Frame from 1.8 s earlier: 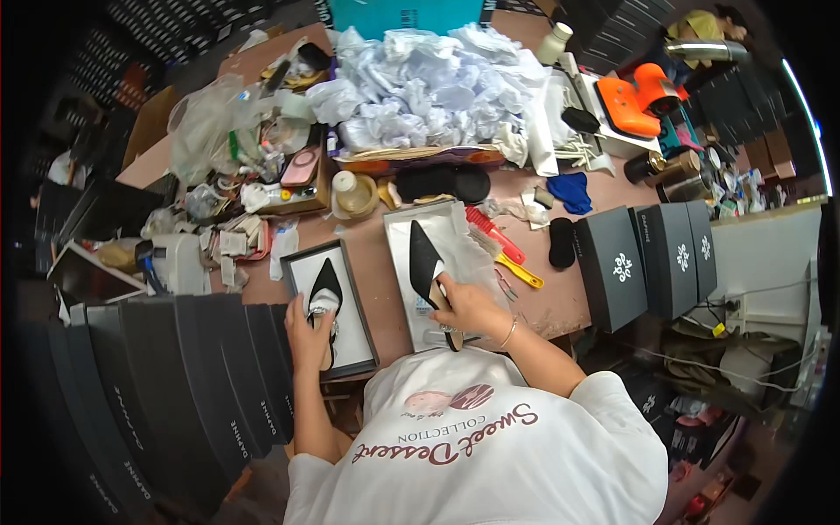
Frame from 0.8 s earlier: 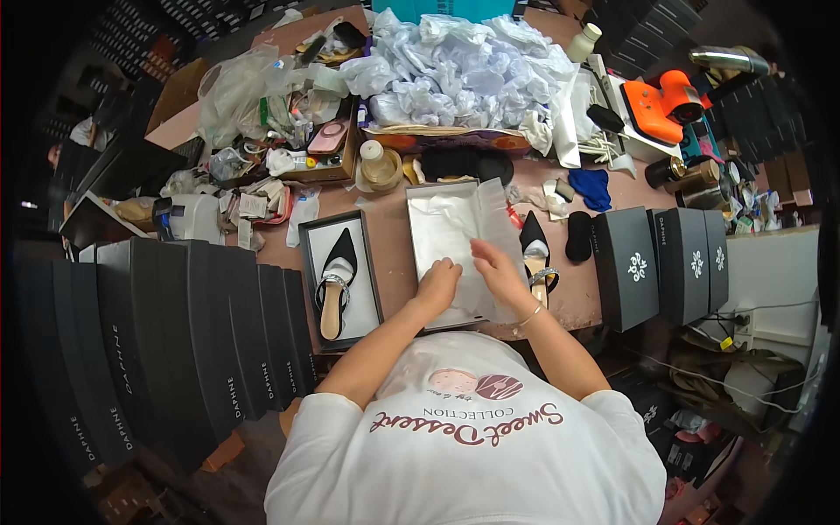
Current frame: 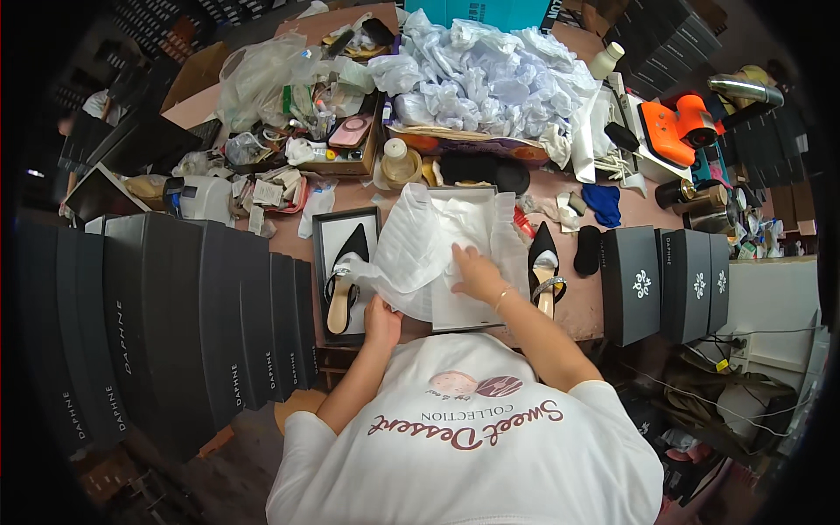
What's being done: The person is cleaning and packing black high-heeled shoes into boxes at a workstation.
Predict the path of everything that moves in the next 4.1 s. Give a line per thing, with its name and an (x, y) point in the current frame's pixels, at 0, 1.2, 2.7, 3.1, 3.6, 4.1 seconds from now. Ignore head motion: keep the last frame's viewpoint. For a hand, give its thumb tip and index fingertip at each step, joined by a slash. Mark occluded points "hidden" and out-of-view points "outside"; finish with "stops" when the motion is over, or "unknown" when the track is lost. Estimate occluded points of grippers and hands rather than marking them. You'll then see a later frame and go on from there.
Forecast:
open shoe box with white interior: (462, 259) (462, 259) (462, 259) (462, 259) (453, 259) (445, 261)
white tissue liner sheet with sticker: (427, 256) (427, 260) (488, 254) (493, 255) (478, 255) (442, 263)
white fabric shoe bag: (459, 236) (562, 209) (572, 194) stops
left hand: (380, 289)/(389, 281) (383, 306)/(392, 301) (439, 257)/(420, 230) (440, 260)/(425, 241) (433, 269)/(422, 251) (395, 273)/(402, 258)
right hand: (459, 277)/(461, 253) (454, 230)/(456, 222) (597, 251)/(601, 251) (470, 276)/(469, 238) (441, 289)/(444, 248) (481, 269)/(484, 241)

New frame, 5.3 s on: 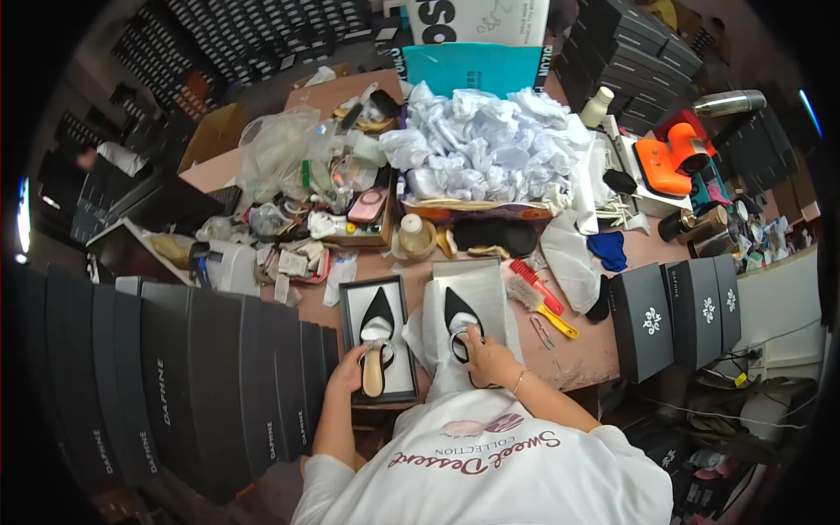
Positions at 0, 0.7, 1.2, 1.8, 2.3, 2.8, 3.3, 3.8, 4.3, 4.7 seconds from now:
white stuffing tissue paper: hidden hidden hidden (466, 139) (466, 104) (455, 266) (460, 343) (452, 340) (456, 336) (443, 372)
left hand: (363, 344)/(376, 344) (480, 267)/(480, 245) (479, 182)/(482, 165) (468, 163)/(468, 151) (406, 99)/(401, 94) (434, 233)/(436, 220) (442, 286)/(438, 269) (381, 310)/(393, 310) (440, 316)/(435, 314) (406, 382)/(405, 377)
right hand: (469, 365)/(476, 329) (502, 188)/(506, 180) (508, 195)/(511, 183) (489, 189)/(492, 167) (497, 197)/(498, 195) (466, 304)/(467, 286) (453, 336)/(453, 330) (520, 302)/(510, 313) (460, 332)/(457, 308) (623, 159)/(625, 147)

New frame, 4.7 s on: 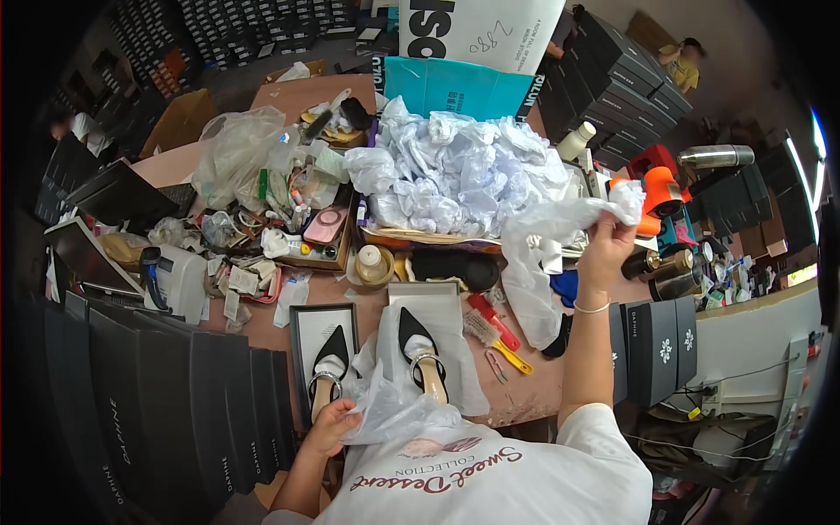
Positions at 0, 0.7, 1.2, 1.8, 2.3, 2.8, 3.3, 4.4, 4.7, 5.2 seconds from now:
white stuffing tissue paper: (396, 407) (420, 370) (437, 376) (441, 412) (442, 389) (411, 402) (417, 396) (429, 412) (393, 422) (416, 445)
left hand: (358, 416)/(358, 410) (378, 368)/(374, 359) (405, 361)/(401, 335) (415, 366)/(429, 360) (410, 392)/(413, 378) (401, 388)/(407, 370) (387, 376)/(404, 368) (415, 424)/(413, 396) (390, 433)/(388, 415) (307, 365)/(306, 365)
right hand: (604, 211)/(608, 199) (458, 233)/(455, 228) (470, 361)/(460, 346) (446, 394)/(441, 378) (468, 367)/(469, 358) (441, 412)/(413, 395) (445, 397)/(430, 380) (429, 399)/(421, 392) (404, 427)/(394, 403) (409, 455)/(405, 433)

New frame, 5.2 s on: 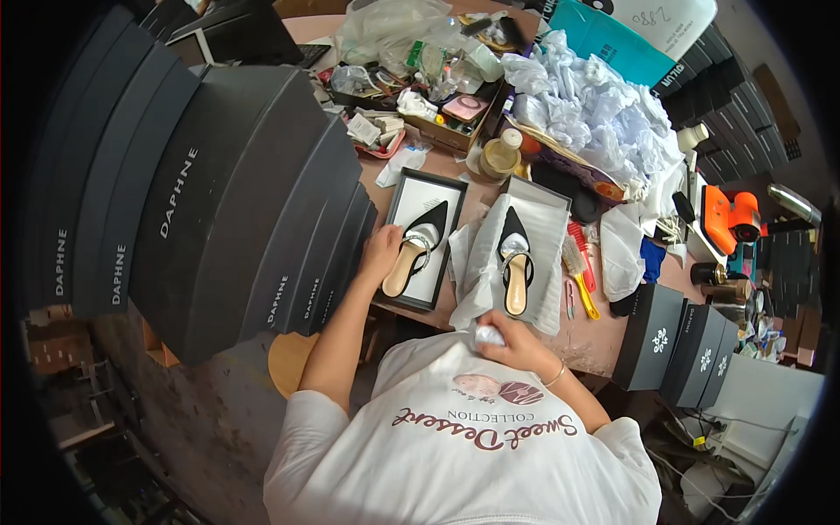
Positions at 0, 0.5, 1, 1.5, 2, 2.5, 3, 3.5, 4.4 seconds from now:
black pointed high-heeled shoe: (415, 247) (441, 250) (496, 276) (507, 276) (524, 279) (548, 292) (565, 276) (563, 280) (577, 278)
white fabric shoe bag: (621, 251) (621, 251) (621, 251) (621, 251) (621, 251) (621, 251) (591, 256) (633, 240) (597, 255)
white stuffing tissue paper: (488, 337) (528, 277) (502, 258) (505, 253) (515, 248) hidden hidden hidden hidden
blue cloth: (652, 259) (652, 259) (652, 259) (652, 259) (652, 259) (652, 259) (652, 259) (652, 259) (581, 284)
left hand: (400, 227)/(396, 230) (433, 244)/(451, 257) (491, 295)/(495, 259) (496, 313)/(496, 263) (501, 283)/(485, 245) (518, 234)/(551, 265) (516, 226)/(553, 246) (524, 237)/(543, 246) (549, 235)/(559, 242)
right hand: (479, 345)/(481, 322) (527, 282)/(527, 263) (505, 275)/(511, 260) (508, 268)/(513, 238) (521, 250)/(542, 222) (622, 277)/(660, 269) (563, 292)/(561, 282) (605, 276)/(607, 267) (567, 310)/(580, 281)

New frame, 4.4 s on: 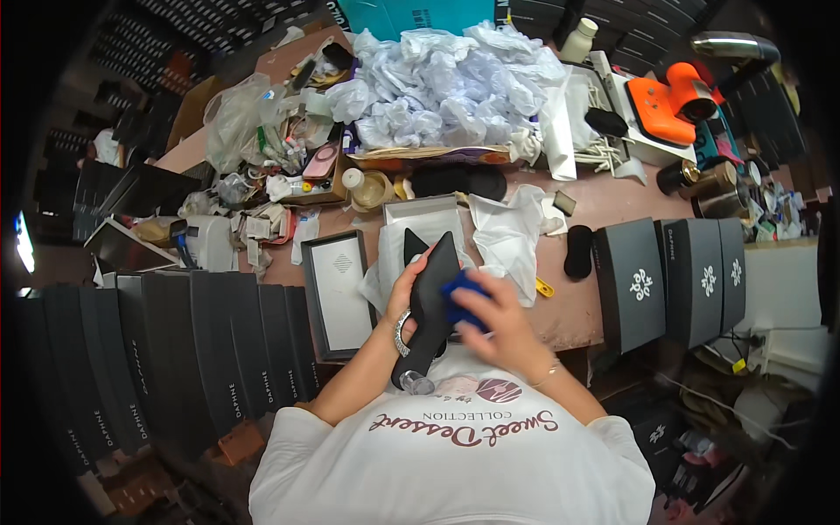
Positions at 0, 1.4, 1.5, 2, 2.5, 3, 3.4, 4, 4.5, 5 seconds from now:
black pointed high-heeled shoe: (430, 310) (383, 339) (381, 335) (365, 318) (320, 292) stops
black pointed high-heeled shoe: (415, 252) (415, 252) (415, 252) (415, 252) (424, 284) (378, 303) (356, 364) (405, 327) (375, 303) (414, 321)
blue cloth: (465, 299) (405, 264) (412, 281) (394, 282) (517, 301) (524, 293) (475, 329) (390, 267) (396, 348) (430, 262)
left hand: (422, 257)/(448, 252) (331, 305)/(375, 281) (330, 299)/(365, 275) (318, 286)/(347, 264) (428, 313)/(449, 299) (379, 258)/(392, 228) (347, 333)/(384, 296) (384, 288)/(420, 284) (366, 274)/(398, 279) (404, 287)/(428, 283)
right hand: (464, 328)/(460, 297) (392, 231)/(391, 240) (409, 252)/(398, 250) (390, 289)/(378, 270) (510, 305)/(511, 286) (529, 294)/(529, 264) (466, 334)/(461, 308) (379, 284)/(386, 275) (381, 362)/(386, 352) (419, 276)/(428, 266)

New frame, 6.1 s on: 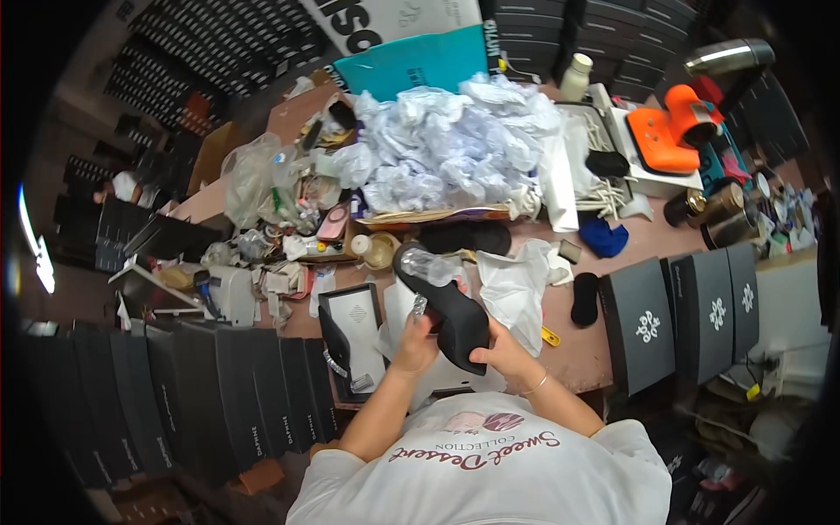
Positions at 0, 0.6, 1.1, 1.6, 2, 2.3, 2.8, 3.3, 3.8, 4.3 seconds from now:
black pointed high-heeled shoe: (449, 308) (444, 382) (446, 375) (443, 361) (431, 366) (424, 370) (424, 370) (406, 369) (405, 383) (400, 386)
white fabric shoe bag: (517, 289) (517, 289) (499, 303) (507, 311) (515, 312) (524, 323) (512, 324) stops
beige cleaning eraser: hidden hidden hidden (468, 254) (468, 254) (468, 254) (417, 247) (471, 290) (428, 339) hidden
left hand: (421, 319)/(445, 282) (413, 372)/(466, 368) (422, 356)/(463, 357) (420, 340)/(460, 343) (409, 343)/(447, 341) (399, 347)/(441, 344) (401, 353)/(440, 346) (385, 345)/(422, 344) (385, 353)/(426, 358) (375, 363)/(403, 354)
right hand: (467, 357)/(461, 309) (535, 304)/(538, 298) (525, 300)/(527, 299) (513, 306)/(517, 292) (498, 304)/(496, 284) (540, 292)/(534, 280) (427, 252)/(422, 252) (468, 273)/(455, 269) (419, 359)/(427, 352) (385, 373)/(368, 351)

